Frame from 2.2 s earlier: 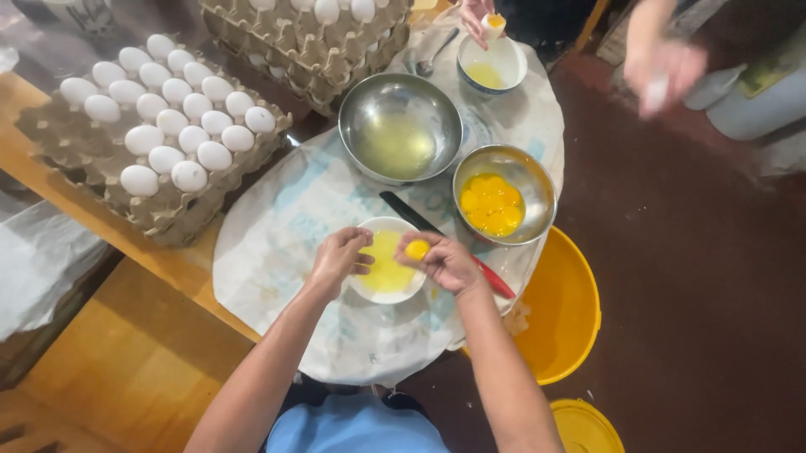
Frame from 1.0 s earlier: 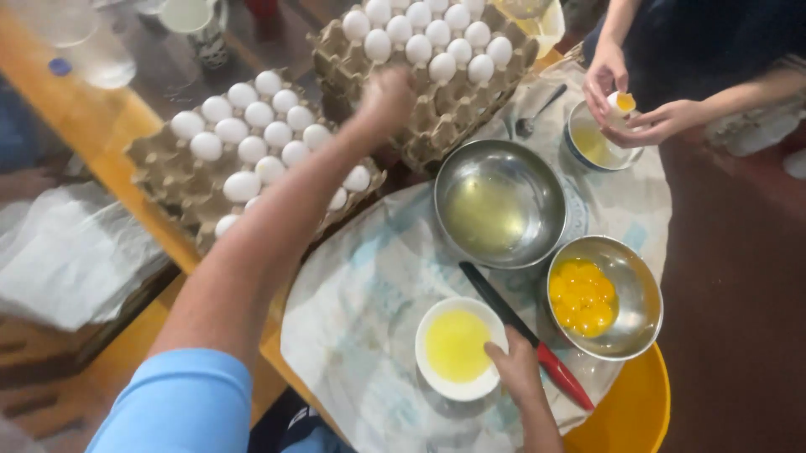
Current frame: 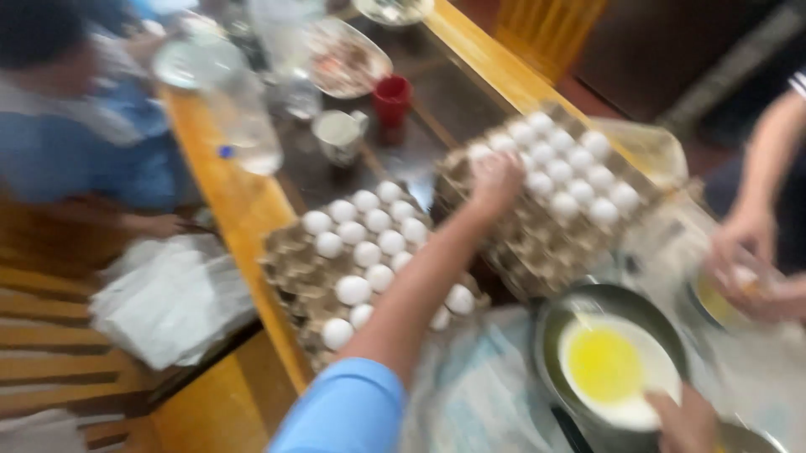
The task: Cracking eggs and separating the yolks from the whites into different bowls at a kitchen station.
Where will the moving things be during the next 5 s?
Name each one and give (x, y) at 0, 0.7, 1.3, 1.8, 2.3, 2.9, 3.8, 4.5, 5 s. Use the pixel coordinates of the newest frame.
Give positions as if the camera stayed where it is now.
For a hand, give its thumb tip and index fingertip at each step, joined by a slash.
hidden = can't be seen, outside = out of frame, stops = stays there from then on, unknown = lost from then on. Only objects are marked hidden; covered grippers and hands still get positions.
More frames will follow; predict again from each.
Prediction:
small white bowl: (620, 371) (707, 376) outside outside stops
red-handled knife: (573, 434) (573, 434) (573, 434) outside outside outside outside stops
white egg: hidden (544, 225) (568, 438) outside outside outside outside outside outside
left hand: (505, 171)/(508, 165) (556, 225)/(542, 220) (570, 437)/(566, 422) outside outside outside outside outside outside
right hand: (648, 390)/(652, 393) (742, 369)/(746, 360) outside outside outside outside outside outside outside

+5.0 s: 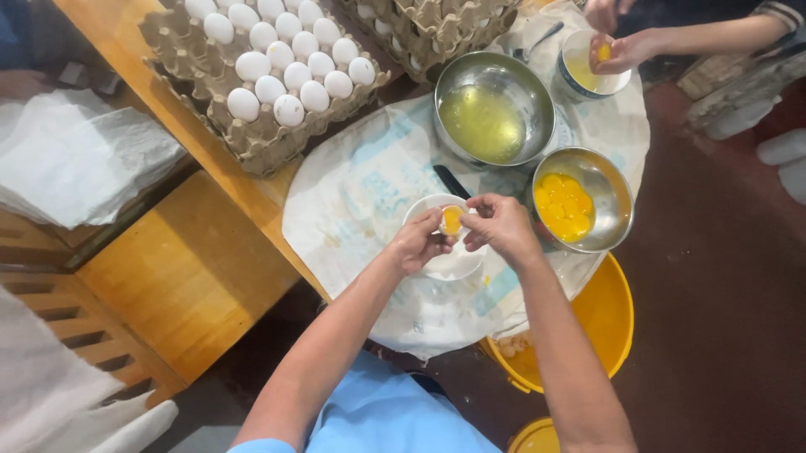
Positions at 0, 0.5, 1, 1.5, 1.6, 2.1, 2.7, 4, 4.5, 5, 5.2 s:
white egg: (451, 220) (445, 218) (443, 217) (451, 222) (450, 221) (443, 214) (430, 203) (672, 291) hidden hidden hidden
eggshell piece: (471, 214) (502, 184) (624, 267) hidden hidden hidden hidden hidden hidden hidden hidden
left hand: (442, 211)/(453, 208) (435, 212)/(446, 207) (434, 209)/(443, 208) (447, 204)/(455, 205) (450, 205)/(458, 206) (449, 206)/(451, 203) (435, 210)/(433, 188) (671, 295)/(690, 273) (453, 195)/(453, 201) (445, 193)/(455, 210) (445, 193)/(457, 209)
right hand: (455, 219)/(469, 209) (492, 188)/(510, 153) (615, 277)/(636, 244) (460, 239)/(459, 209) (448, 239)/(444, 207) (449, 240)/(443, 213) (462, 247)/(451, 214) (452, 249)/(444, 219) (458, 235)/(449, 203) (484, 212)/(454, 188) (489, 207)/(458, 185)

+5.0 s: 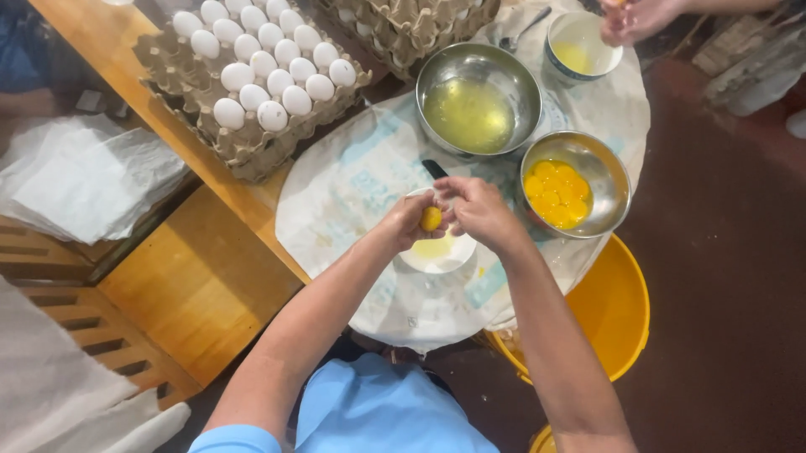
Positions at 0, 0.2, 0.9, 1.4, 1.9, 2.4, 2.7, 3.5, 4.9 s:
egg yolk: (431, 219) (431, 220) (444, 222) (429, 219) (439, 225) (429, 218) (446, 218) (453, 237) hidden
left hand: (431, 190)/(442, 206) (432, 190)/(444, 206) (434, 183)/(434, 191) (433, 196)/(444, 206) (431, 187)/(434, 190) (433, 195)/(443, 205) (460, 190)/(465, 200) (430, 220)/(430, 217) outside
right hand: (465, 206)/(433, 184) (470, 201)/(437, 181) (448, 235)/(434, 207) (471, 210)/(444, 181) (445, 238)/(432, 210) (475, 208)/(450, 180) (444, 230)/(435, 201) (458, 250)/(445, 222) (458, 254)/(448, 236)

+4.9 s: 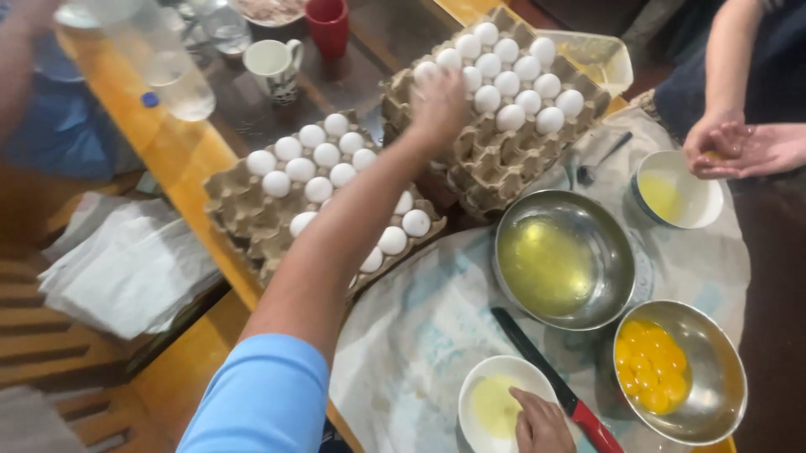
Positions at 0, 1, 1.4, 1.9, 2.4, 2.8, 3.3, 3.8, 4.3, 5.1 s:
red-handled knife: (557, 383) (564, 385) (573, 407) (558, 437) (581, 419) (577, 452) stops
white egg: (427, 76) (490, 188) (509, 366) (513, 377) (521, 384) (527, 411) (518, 410) (524, 419) stops
left hand: (451, 98)/(457, 79) (480, 180)/(485, 183) (509, 366)/(510, 353) (511, 375)/(513, 376) (517, 381)/(518, 379) (535, 409)/(530, 390) (520, 398)/(516, 390) (528, 416)/(519, 394) (524, 416)/(531, 399) (527, 413)/(532, 396)
right hand: (526, 416)/(514, 391) (584, 422)/(585, 406) (598, 449)/(598, 436) outside (592, 434)/(594, 420) (532, 428)/(530, 401) (517, 426)/(519, 410) (529, 442)/(528, 416) (525, 443)/(525, 418) (524, 432)/(524, 416)

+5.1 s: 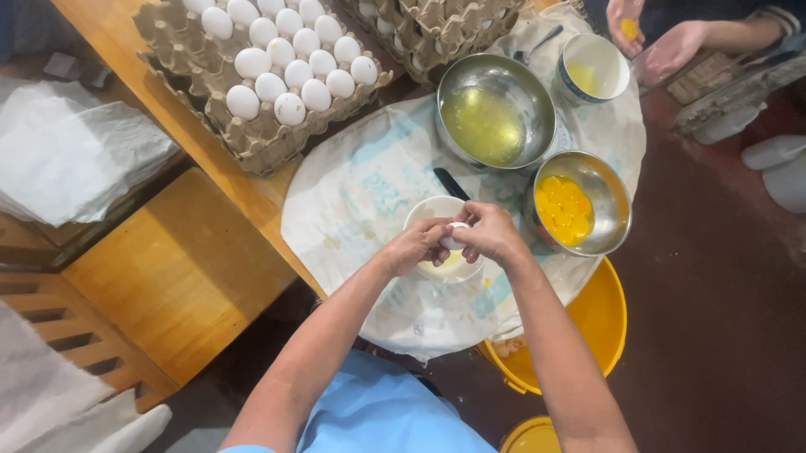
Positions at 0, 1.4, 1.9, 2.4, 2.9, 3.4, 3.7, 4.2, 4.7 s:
white egg: (456, 235) (455, 223) (441, 219) (445, 221) (448, 225) (448, 224) (447, 224) (447, 235) (441, 223)
eggshell piece: hidden (480, 210) (479, 228) (631, 272) hidden hidden hidden hidden hidden
left hand: (456, 226)/(462, 223) (443, 217)/(462, 210) (431, 215)/(448, 209) (439, 212)/(455, 214) (439, 218)/(456, 212) (440, 216)/(457, 211) (435, 217)/(453, 211) (442, 223)/(454, 218) (450, 214)/(449, 208)
right hand: (453, 234)/(454, 227) (471, 211)/(475, 205) (465, 230)/(483, 216) (610, 275)/(646, 260) (467, 226)/(458, 225) (470, 249)/(446, 237) (472, 246)/(482, 259) (450, 249)/(443, 227) (446, 245)/(437, 212)

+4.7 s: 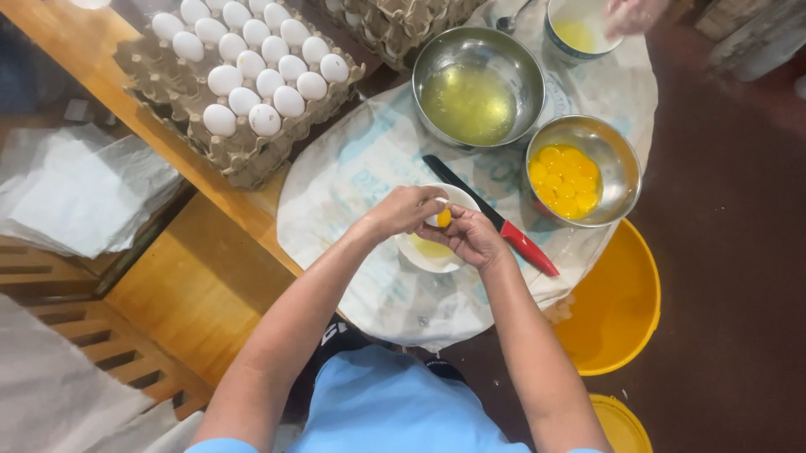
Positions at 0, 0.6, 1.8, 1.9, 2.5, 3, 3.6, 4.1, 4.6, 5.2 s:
white egg: (436, 211) (427, 195) hidden hidden (479, 200) (622, 305) hidden hidden hidden hidden
left hand: (442, 201)/(443, 195) (431, 201)/(436, 186) (411, 224)/(425, 204) (410, 225)/(425, 206) (485, 212)/(479, 185) (595, 232)/(607, 203) (436, 184)/(448, 197) (433, 185)/(452, 197) (447, 197)/(454, 207) (435, 183)/(436, 189)
right hand: (443, 234)/(431, 201) (458, 234)/(445, 204) (461, 233)/(445, 202) (460, 229)/(446, 201) (457, 224)/(449, 208) (458, 237)/(446, 207) (458, 220)/(439, 193) (492, 182)/(446, 162) (465, 223)/(450, 199) (464, 235)/(445, 206)

